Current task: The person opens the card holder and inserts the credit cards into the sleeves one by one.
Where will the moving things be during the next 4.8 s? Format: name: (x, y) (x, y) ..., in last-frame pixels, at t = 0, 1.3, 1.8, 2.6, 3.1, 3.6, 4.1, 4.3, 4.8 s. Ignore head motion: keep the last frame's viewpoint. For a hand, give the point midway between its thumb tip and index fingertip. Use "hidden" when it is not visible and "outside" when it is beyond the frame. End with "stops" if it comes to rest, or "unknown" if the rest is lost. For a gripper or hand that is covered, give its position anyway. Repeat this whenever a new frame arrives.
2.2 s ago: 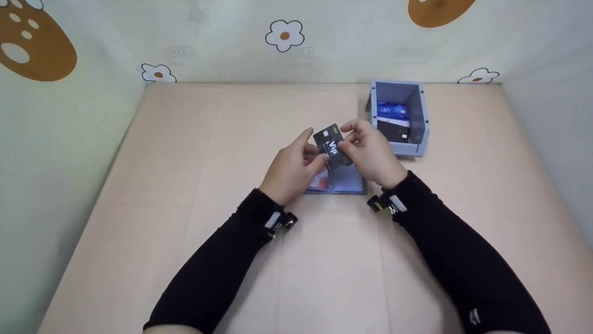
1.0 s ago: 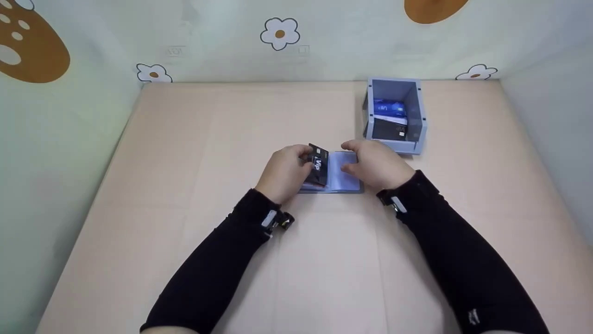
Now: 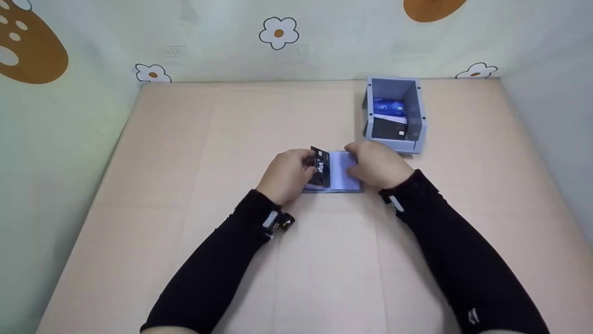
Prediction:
black VIP card: (320, 167) (327, 168) (329, 168) (333, 168) (336, 169) (339, 169) stops
left hand: (312, 163) (318, 173) (314, 174) (320, 180) (324, 183) (327, 189) (330, 184) (329, 181) (330, 186)

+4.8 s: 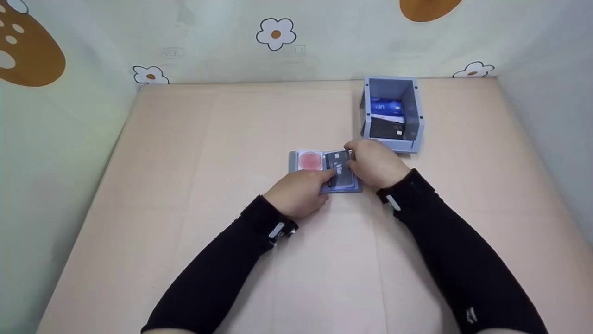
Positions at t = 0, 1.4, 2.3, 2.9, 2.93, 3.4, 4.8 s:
left hand: (328, 186) (308, 174) (303, 164) (299, 164) (299, 164) (300, 168) (300, 169)
right hand: (343, 157) (329, 159) (318, 160) (315, 167) (315, 167) (339, 144) (380, 126)

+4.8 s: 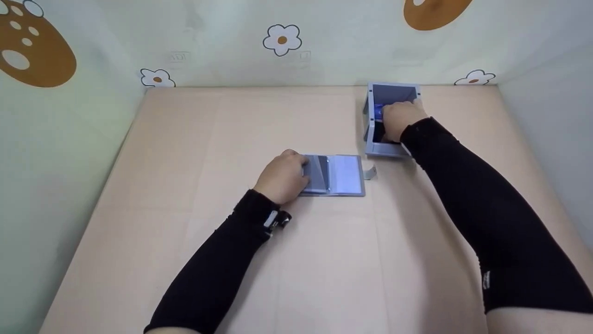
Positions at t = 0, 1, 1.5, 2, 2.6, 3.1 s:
plain black chip card: (381, 131) (382, 125) (386, 121) (389, 119) (388, 116) (391, 96)
right hand: (383, 131) (383, 123) (386, 118) (387, 116) (386, 107) (393, 88)

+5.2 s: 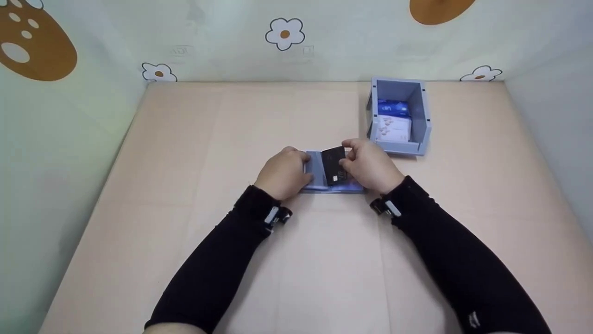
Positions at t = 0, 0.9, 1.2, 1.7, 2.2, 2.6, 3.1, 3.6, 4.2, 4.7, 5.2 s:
plain black chip card: (335, 166) (332, 166) (331, 167) (326, 168) (323, 169) (320, 169) (317, 169) (316, 170) (315, 171) hidden hidden
left hand: (307, 171) (308, 170) (307, 170) (307, 170) (308, 170) (307, 169) (306, 169) (305, 166) (306, 156) (315, 156) (324, 157)
right hand: (338, 155) (334, 163) (332, 166) (327, 170) (325, 174) (322, 174) (318, 177) (317, 176) (316, 177) (322, 175) (328, 175)

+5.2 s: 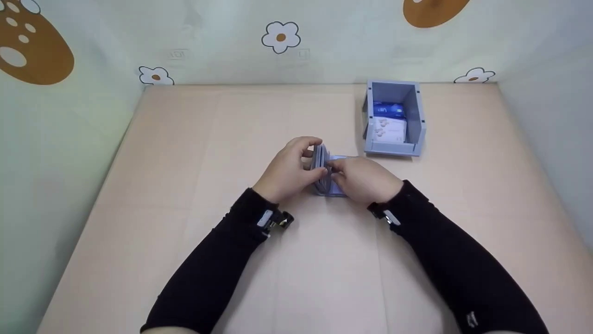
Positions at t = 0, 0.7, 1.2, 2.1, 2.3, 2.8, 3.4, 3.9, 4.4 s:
gray card holder: (327, 173) (339, 173) (342, 172) stops
left hand: (320, 158) (331, 164) (334, 179) (341, 191) stops
right hand: (325, 176) (342, 161) (350, 155) (361, 177) (362, 180) (352, 173) (348, 173) stops

